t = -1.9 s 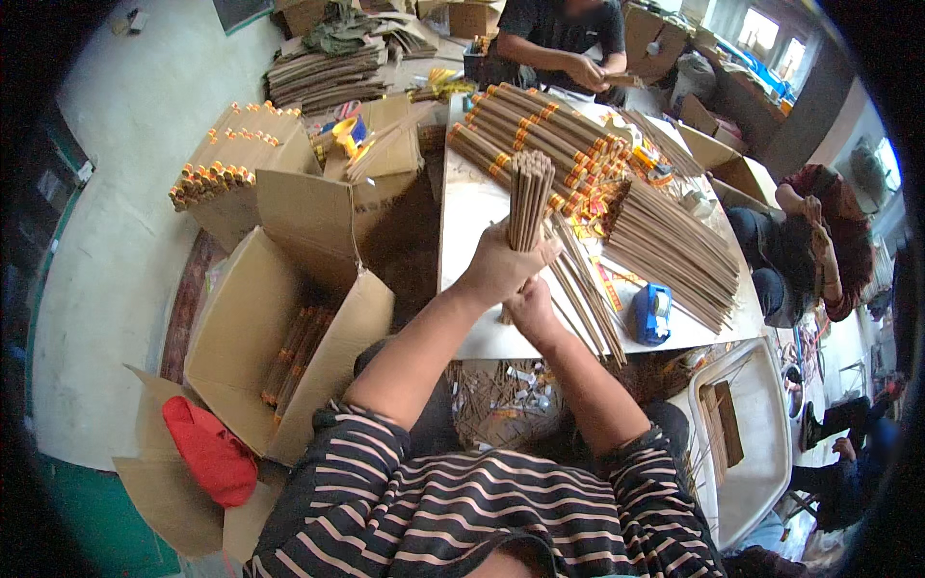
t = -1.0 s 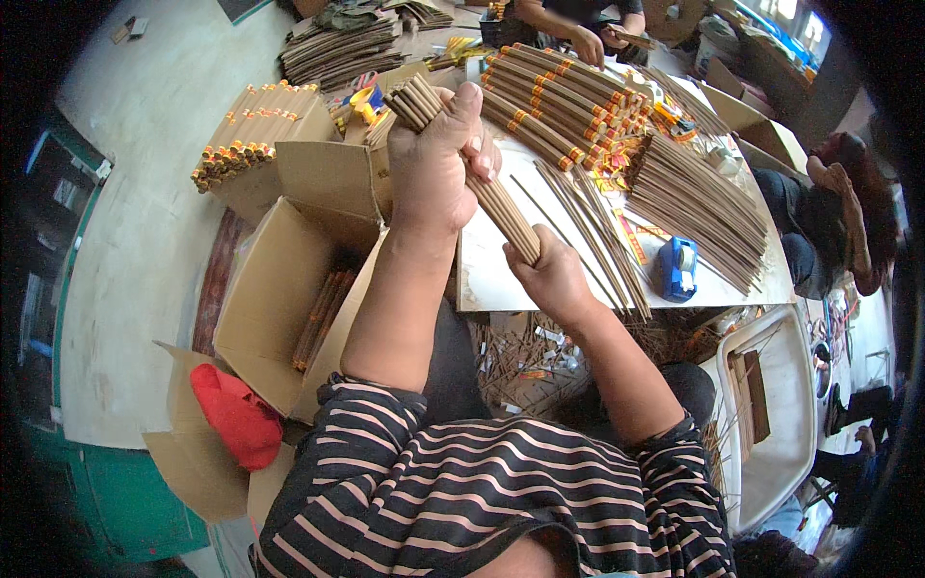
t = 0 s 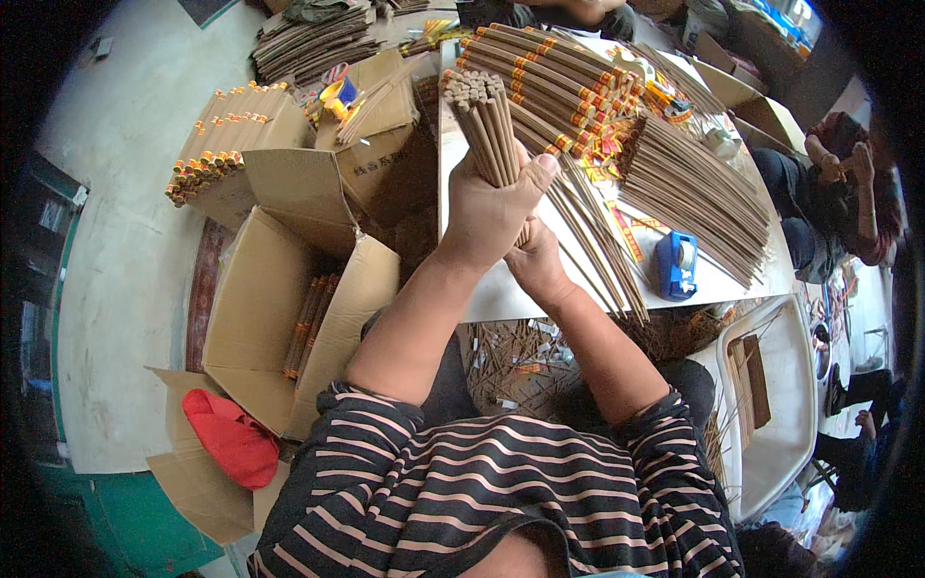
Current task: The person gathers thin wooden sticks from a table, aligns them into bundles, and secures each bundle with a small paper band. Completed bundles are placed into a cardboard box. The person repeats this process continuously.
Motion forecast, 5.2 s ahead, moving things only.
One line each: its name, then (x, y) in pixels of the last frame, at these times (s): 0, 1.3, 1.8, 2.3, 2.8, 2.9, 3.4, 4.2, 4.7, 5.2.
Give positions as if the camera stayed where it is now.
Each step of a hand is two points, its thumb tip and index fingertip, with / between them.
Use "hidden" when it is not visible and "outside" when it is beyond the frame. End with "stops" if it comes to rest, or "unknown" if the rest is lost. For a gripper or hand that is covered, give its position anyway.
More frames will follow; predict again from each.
bundle of thin wooden sticks: (499, 156) (507, 171) (485, 146) (491, 147) (642, 217) (627, 185) (567, 167) (702, 260) (621, 228) (520, 210)
left hand: (551, 160)/(522, 177) (544, 181)/(524, 195) (544, 203)/(523, 225) (552, 225)/(526, 242) (608, 325)/(601, 306) (607, 294)/(598, 275) (574, 256)/(572, 233) (615, 336)/(602, 285) (588, 305)/(578, 293) (547, 254)/(536, 249)
right hand: (490, 237)/(501, 225) (496, 250)/(503, 233) (493, 258)/(500, 240) (561, 264)/(570, 264) (554, 249)/(588, 272) (526, 223)/(566, 250) (509, 186)/(529, 203) (664, 243)/(669, 281) (765, 134)/(743, 132) (627, 241)/(639, 235)

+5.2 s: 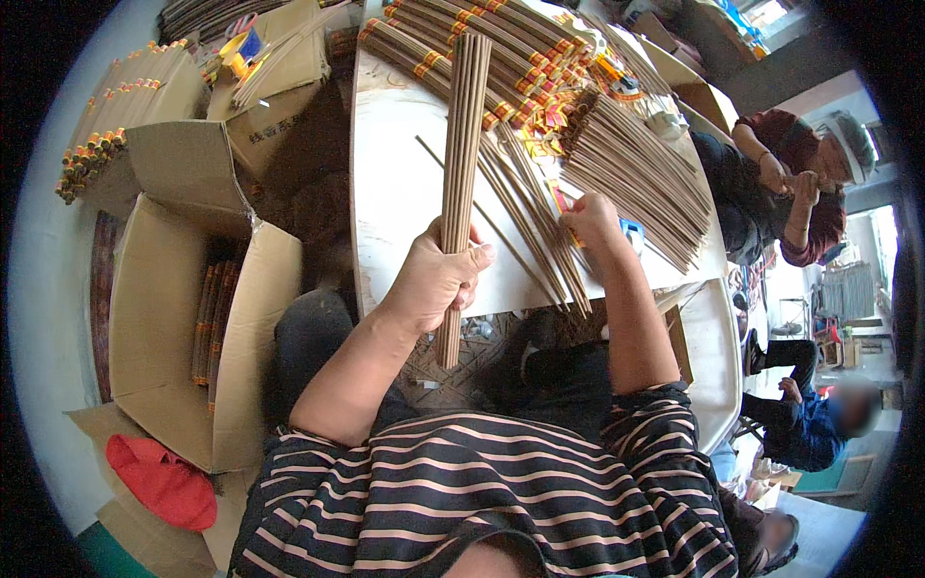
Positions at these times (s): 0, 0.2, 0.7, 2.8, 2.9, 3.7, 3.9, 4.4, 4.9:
bundle of thin wooden sticks: (458, 195) (456, 200) (461, 208) (530, 367) (530, 367) (514, 373) (525, 378) (528, 393) (529, 374)
red and yellow paper band: (564, 210) (564, 210) (564, 210) (530, 390) (527, 392) (510, 378) (525, 394) (525, 409) (524, 394)
left hand: (492, 250)/(477, 243) (490, 254)/(476, 246) (501, 264)/(483, 258) (522, 412)/(518, 382) (522, 413)/(518, 385) (529, 390)/(520, 386) (513, 383)/(516, 411) (510, 388)/(501, 437) (506, 378)/(509, 414)
right hand: (561, 220)/(574, 213) (560, 218)/(569, 215) (571, 197)/(573, 193) (529, 389)/(539, 393) (527, 390)/(538, 395) (516, 376)/(525, 385) (513, 392)/(526, 397) (520, 410)/(535, 414) (521, 397)/(540, 388)

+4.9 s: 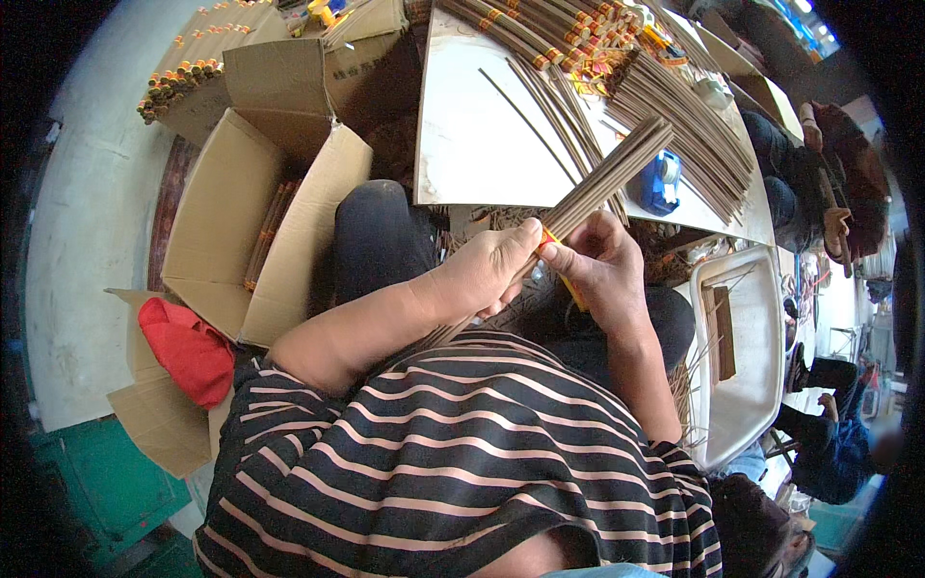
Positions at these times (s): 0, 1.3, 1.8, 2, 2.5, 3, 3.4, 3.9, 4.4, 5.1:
bundle of thin wooden sticks: (555, 228) (588, 256) (594, 259) (587, 238) (585, 231) (587, 229) (589, 227) (590, 216) (594, 209) (595, 199)
red and yellow paper band: (548, 240) (578, 267) (588, 265) (577, 242) (565, 241) (570, 236) (571, 236) (571, 241) (575, 229) (582, 210)
left hand: (531, 221)/(535, 276) (572, 244)/(567, 297) (578, 231)/(584, 291) (570, 222)/(570, 274) (565, 237)/(551, 262) (563, 248)/(574, 210) (567, 254)/(581, 200) (557, 258)/(580, 192) (560, 246)/(580, 185) (578, 221)/(586, 188)
right hand: (545, 247)/(566, 251) (569, 294)/(563, 259) (575, 283)/(563, 218) (575, 246)/(573, 224) (576, 229)/(578, 221) (574, 232)/(579, 218) (576, 231)/(580, 215) (584, 221)/(583, 217) (583, 216)/(584, 204) (591, 224)/(592, 190)

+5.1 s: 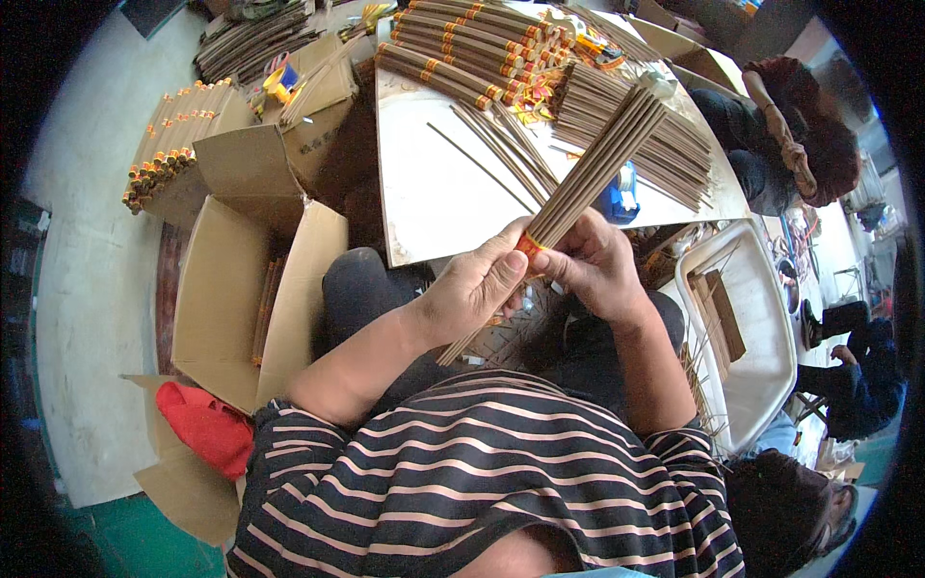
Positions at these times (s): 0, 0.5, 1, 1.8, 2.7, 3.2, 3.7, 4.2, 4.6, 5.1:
bundle of thin wooden sticks: (541, 234) (545, 224) (576, 178) (617, 158) (617, 155) (615, 186) (594, 207) (589, 221) (602, 230) (600, 227)
red and yellow paper band: (530, 247) (531, 244) (581, 185) (629, 151) (625, 149) (619, 185) (599, 206) (595, 219) (599, 237) (594, 234)
left hand: (526, 260)/(535, 223) (525, 242)/(541, 258) (576, 174)/(582, 195) (630, 142)/(630, 162) (626, 140)/(627, 157) (614, 172)/(623, 193) (593, 196)/(605, 216) (585, 209)/(601, 232) (578, 206)/(608, 235) (575, 202)/(616, 235)
right hand: (538, 260)/(536, 226) (534, 255)/(538, 231) (646, 212)/(648, 198) (631, 209)/(632, 215) (621, 241)/(620, 248) (629, 207)/(633, 210) (602, 221)/(612, 226) (592, 234)/(607, 240) (606, 239)/(605, 217) (605, 239)/(605, 217)

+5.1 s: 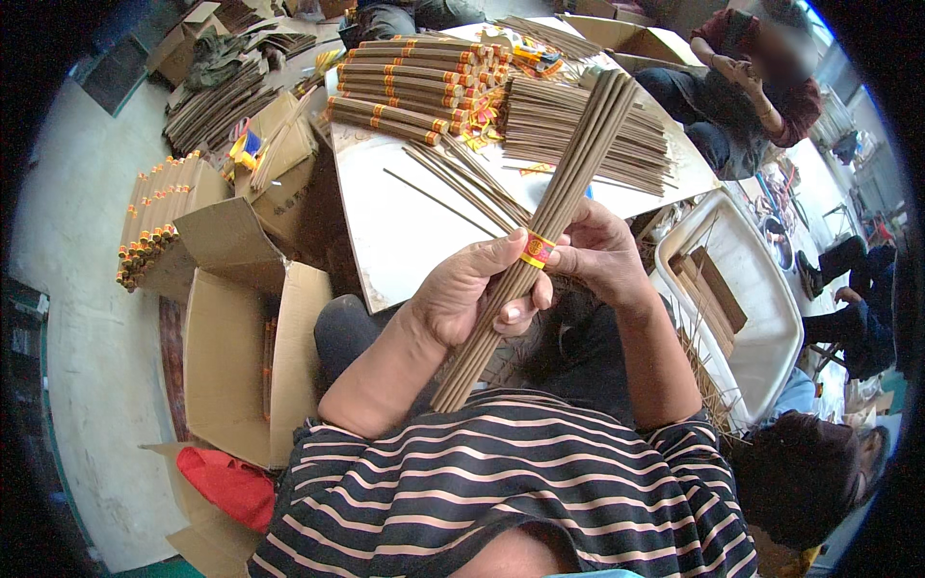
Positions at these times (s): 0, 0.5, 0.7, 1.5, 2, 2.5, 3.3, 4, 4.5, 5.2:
bundle of thin wooden sticks: (541, 243) (528, 238) (532, 241) (538, 241) (518, 228) (392, 145) (435, 240) (415, 175) (408, 198) (396, 186)
red and yellow paper band: (536, 251) (530, 244) (532, 242) (534, 253) (513, 244) (492, 256) (459, 277) hidden hidden hidden
left hand: (509, 226)/(559, 246) (510, 231)/(534, 249) (513, 237)/(538, 257) (508, 226)/(551, 251) (482, 210)/(539, 237) (435, 149)/(422, 160) (374, 113)/(382, 151) (459, 129)/(429, 134) (422, 119)/(403, 144) (411, 93)/(395, 115)
right hand: (548, 253)/(546, 231) (533, 248)/(523, 220) (531, 245)/(524, 223) (539, 255)/(538, 224) (530, 234)/(515, 211) (504, 226)/(495, 220) (426, 283)/(451, 279) (401, 225)/(401, 196) (384, 228)/(386, 175) (367, 214)/(373, 163)

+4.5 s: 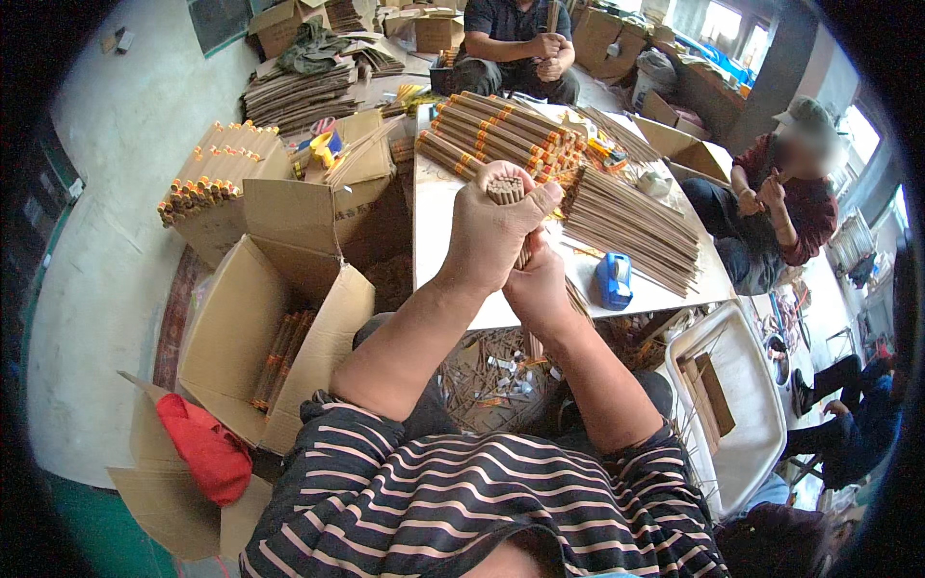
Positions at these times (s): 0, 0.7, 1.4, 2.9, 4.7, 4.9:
bundle of thin wooden sticks: (516, 238) (501, 227) (514, 237) (547, 201) (476, 368) (466, 349)
left hand: (559, 184)/(535, 196) (544, 160)/(526, 172) (556, 173)/(530, 169) (582, 216)/(564, 209) (504, 331)/(509, 364) (489, 317)/(495, 348)
right hand: (480, 256)/(491, 216) (466, 241)/(478, 202) (477, 253)/(481, 239) (554, 263)/(567, 206) (536, 296)/(531, 290) (568, 220)/(563, 209)

